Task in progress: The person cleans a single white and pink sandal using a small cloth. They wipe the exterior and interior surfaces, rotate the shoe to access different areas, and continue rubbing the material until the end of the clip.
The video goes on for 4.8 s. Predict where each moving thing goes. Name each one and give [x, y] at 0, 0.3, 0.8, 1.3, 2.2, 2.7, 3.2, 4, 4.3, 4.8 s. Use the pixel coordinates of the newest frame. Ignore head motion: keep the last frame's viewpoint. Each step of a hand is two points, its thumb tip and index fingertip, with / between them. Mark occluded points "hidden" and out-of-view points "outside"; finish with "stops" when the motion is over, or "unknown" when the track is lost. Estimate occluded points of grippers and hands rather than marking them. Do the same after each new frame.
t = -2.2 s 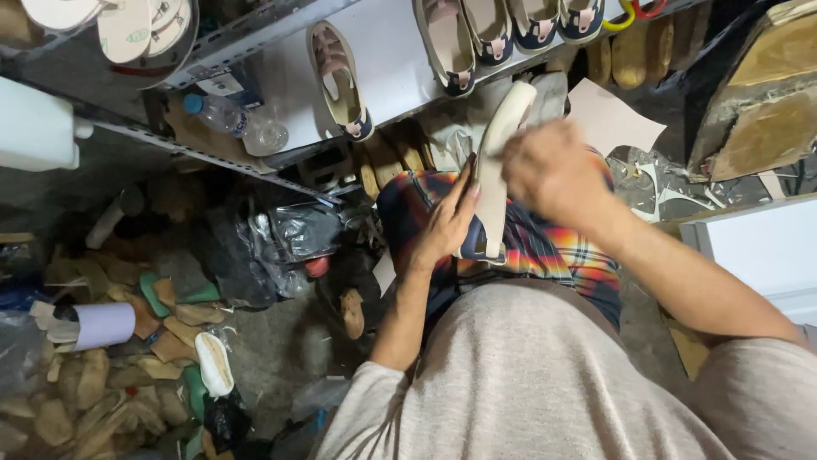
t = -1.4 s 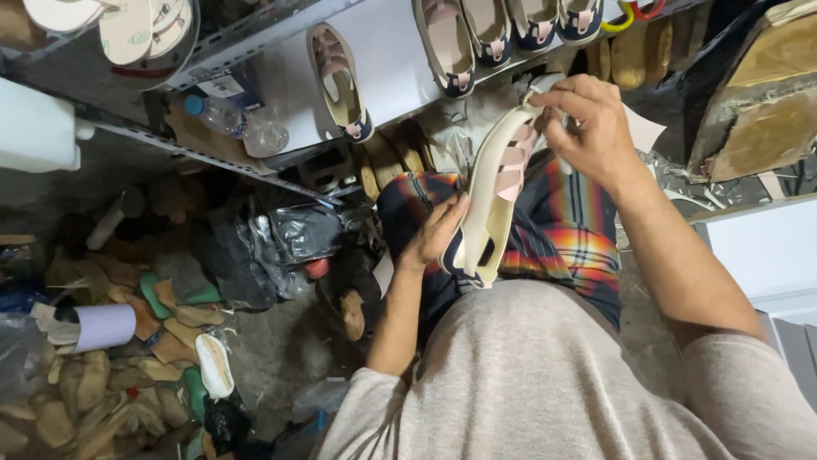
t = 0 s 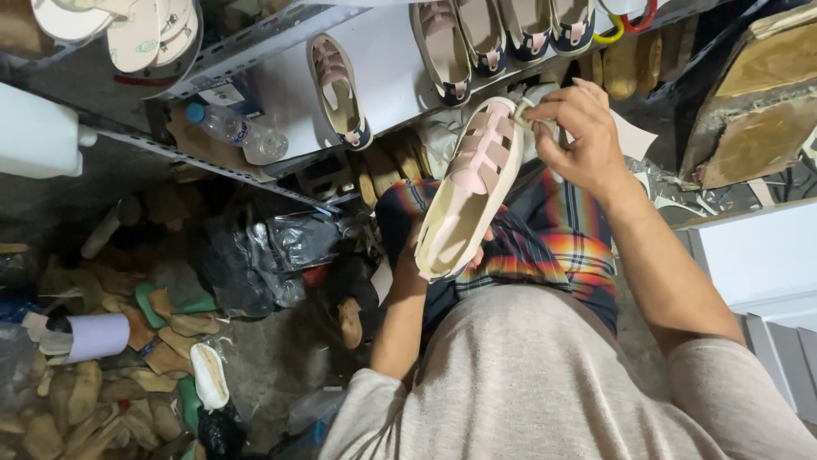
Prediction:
white and pink sandal: [470, 189] [466, 184] [473, 180] [483, 191] [487, 192] [484, 193] [483, 192] [482, 191] [478, 186] [475, 181]
small whitish cloth: [523, 111] [503, 144] [499, 137] [481, 138] [519, 103] [520, 109] [494, 130] [478, 147] [501, 128] [498, 143]
right hand: [544, 128]/[530, 116] [514, 150]/[503, 147] [511, 144]/[505, 138] [495, 149]/[486, 143] [526, 114]/[519, 110] [523, 127]/[522, 116] [506, 143]/[495, 135] [490, 159]/[481, 153] [515, 144]/[509, 139] [507, 161]/[501, 155]

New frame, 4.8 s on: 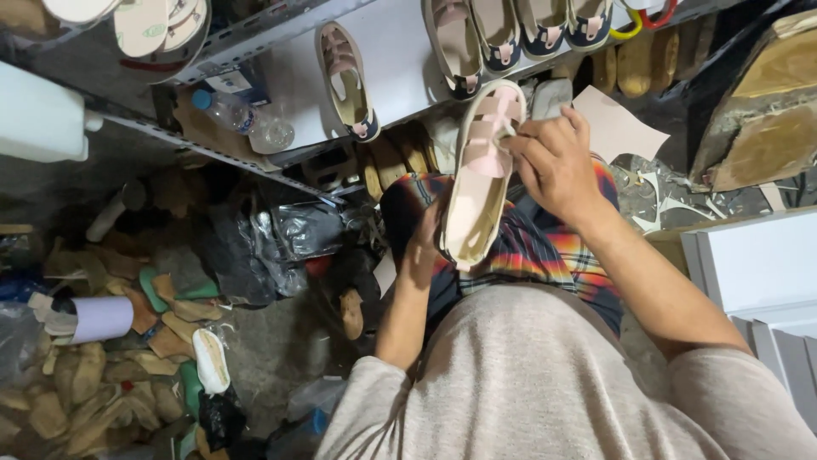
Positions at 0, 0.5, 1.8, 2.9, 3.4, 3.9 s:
white and pink sandal: [481, 174] [470, 168] [494, 174] [496, 189] [489, 180] [465, 167]
small whitish cloth: [506, 135] [504, 160] [476, 184] [522, 95] [521, 82] [513, 88]
left hand: [457, 182]/[488, 189] [447, 174]/[481, 180] [473, 187]/[485, 176] [474, 192]/[490, 180] [460, 194]/[495, 188] [424, 178]/[485, 189]
right hand: [515, 154]/[508, 148] [516, 173]/[509, 165] [493, 193]/[491, 191] [543, 103]/[553, 115] [540, 91]/[528, 88] [531, 102]/[518, 98]

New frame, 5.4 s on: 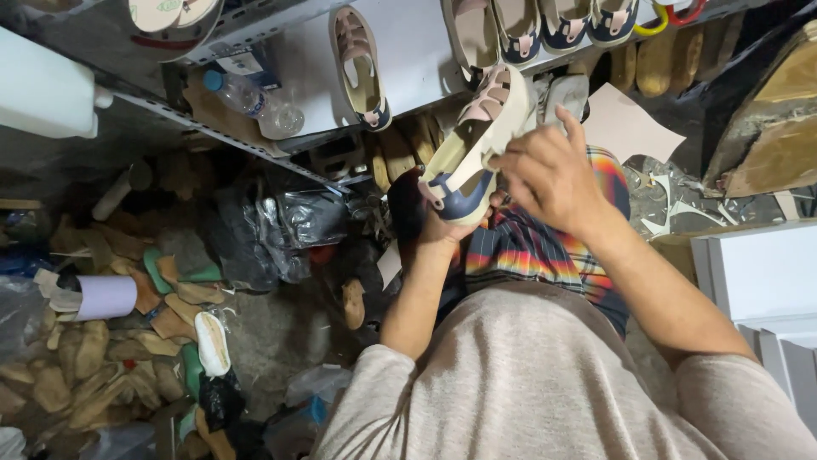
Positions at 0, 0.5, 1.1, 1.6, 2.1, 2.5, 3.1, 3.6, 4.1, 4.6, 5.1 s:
white and pink sandal: [477, 143] [480, 145] [477, 148] [481, 145] [479, 139] [486, 136] [480, 140] [476, 131] [463, 130] [445, 121] [440, 145]
small whitish cloth: [490, 160] [489, 167] [497, 153] [502, 153] [486, 175] [502, 157] [488, 161] [488, 172] [507, 165] [521, 143] [504, 147]
left hand: [428, 164]/[492, 169] [430, 166]/[492, 166] [430, 172]/[489, 169] [434, 168]/[484, 167] [446, 153]/[481, 156] [448, 151]/[486, 151] [456, 143]/[484, 147] [465, 133]/[485, 139] [444, 126]/[452, 140] [444, 129]/[441, 130] [480, 151]/[460, 143]
right hand: [506, 175]/[499, 164] [509, 180]/[497, 171] [520, 162]/[507, 158] [518, 161]/[506, 159] [497, 183]/[486, 187] [517, 162]/[506, 159] [509, 171]/[498, 164] [507, 189]/[492, 180] [523, 182]/[511, 168] [534, 159]/[525, 148] [516, 155]/[505, 148]

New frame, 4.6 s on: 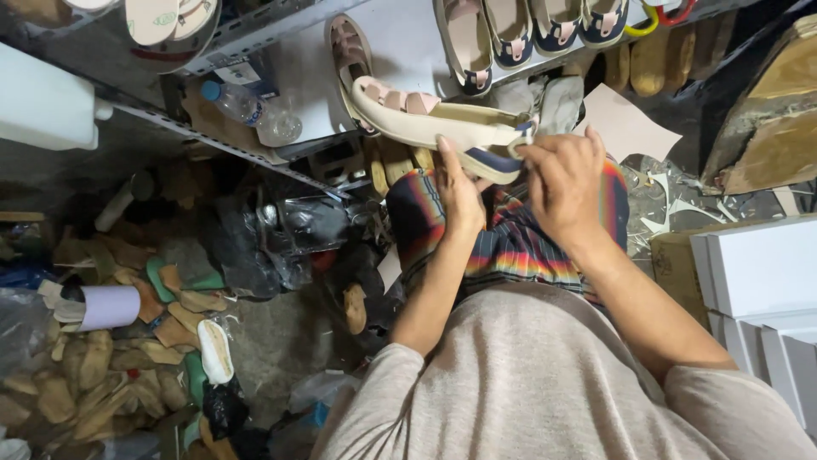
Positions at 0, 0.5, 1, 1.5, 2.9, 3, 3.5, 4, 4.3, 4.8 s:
white and pink sandal: [442, 128] [438, 151] [437, 153] [437, 153] [466, 143] [464, 147] [472, 140] [476, 143] [480, 148] [486, 158]
small whitish cloth: [517, 148] [501, 153] [509, 155] [524, 138] [509, 155] [515, 153] [490, 174] [506, 153] [510, 154] [560, 107]
left hand: [440, 136]/[438, 137] [477, 157]/[457, 150] [470, 156]/[452, 154] [452, 150]/[455, 146] [441, 156]/[482, 145] [442, 155]/[482, 144] [439, 146]/[484, 145] [417, 181]/[490, 169] [431, 188]/[489, 181] [449, 207]/[494, 175]
right hand: [530, 164]/[521, 153] [512, 160]/[501, 154] [518, 165]/[512, 160] [541, 146]/[528, 141] [524, 163]/[513, 161] [531, 159]/[519, 158] [505, 186]/[493, 186] [525, 168]/[511, 160] [530, 164]/[513, 162] [583, 112]/[562, 104]

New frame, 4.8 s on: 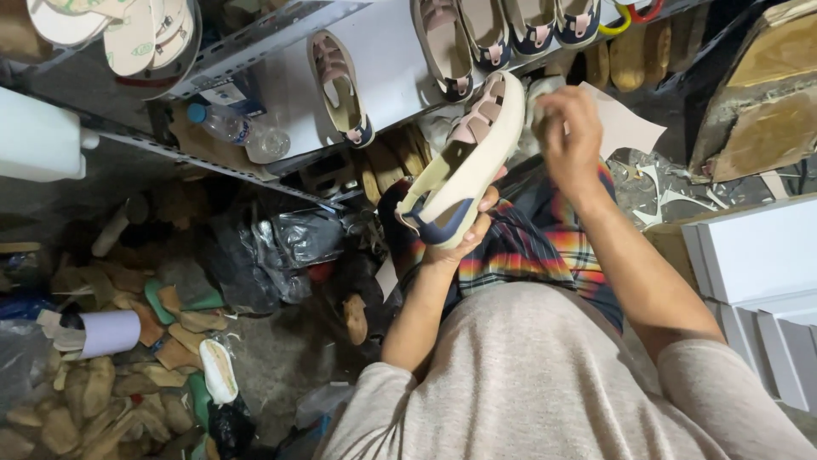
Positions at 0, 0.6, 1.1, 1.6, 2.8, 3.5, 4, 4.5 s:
white and pink sandal: [465, 160] [502, 175] [514, 180] [507, 179] [506, 163] [501, 163] stops
small whitish cloth: [536, 106] [541, 146] [549, 94] [514, 129] hidden hidden [493, 186] [505, 142]
left hand: [432, 211]/[473, 176] [489, 194]/[491, 190] [491, 201]/[486, 179] [499, 200]/[487, 184] [499, 203]/[489, 178] [492, 190]/[482, 174] [487, 195]/[484, 181] [481, 201]/[484, 171]
right hand: [559, 109]/[538, 103] [537, 136]/[530, 123] [570, 105]/[549, 103] [520, 143]/[525, 141] [501, 175]/[510, 173] [501, 179]/[512, 175] [499, 203]/[511, 201] [507, 122]/[517, 118]

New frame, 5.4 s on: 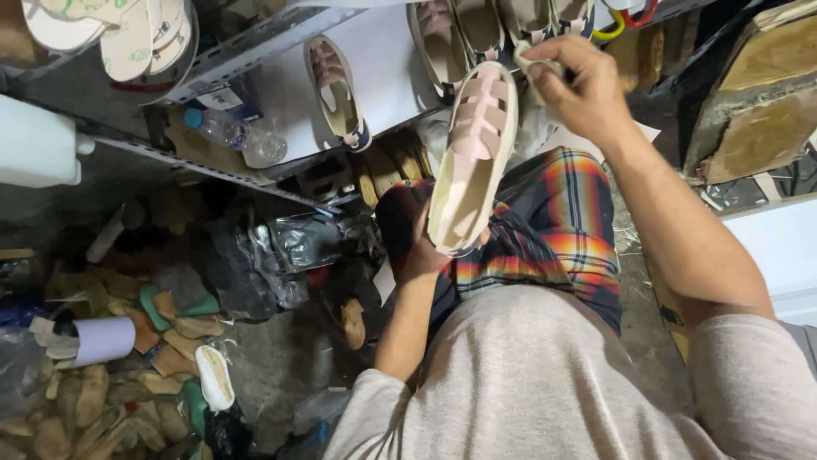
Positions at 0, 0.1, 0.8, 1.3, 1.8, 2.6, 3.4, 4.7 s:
white and pink sandal: [474, 158] [471, 158] [452, 142] [454, 137] [459, 136] [466, 153] [468, 138] [472, 138]
small whitish cloth: [522, 56] [511, 60] [468, 163] [484, 132] [493, 111] [509, 77] [447, 179] [454, 183]
left hand: [433, 198]/[481, 195] [434, 195]/[478, 190] [420, 179]/[457, 171] [410, 174]/[456, 165] [420, 171]/[464, 162] [415, 180]/[455, 176] [433, 163]/[475, 158] [433, 160]/[467, 162]
right hand: [538, 69]/[527, 57] [525, 74]/[514, 63] [483, 172]/[470, 166] [497, 144]/[486, 136] [494, 144]/[486, 139] [529, 89]/[514, 90] [464, 188]/[453, 181] [473, 193]/[459, 190]

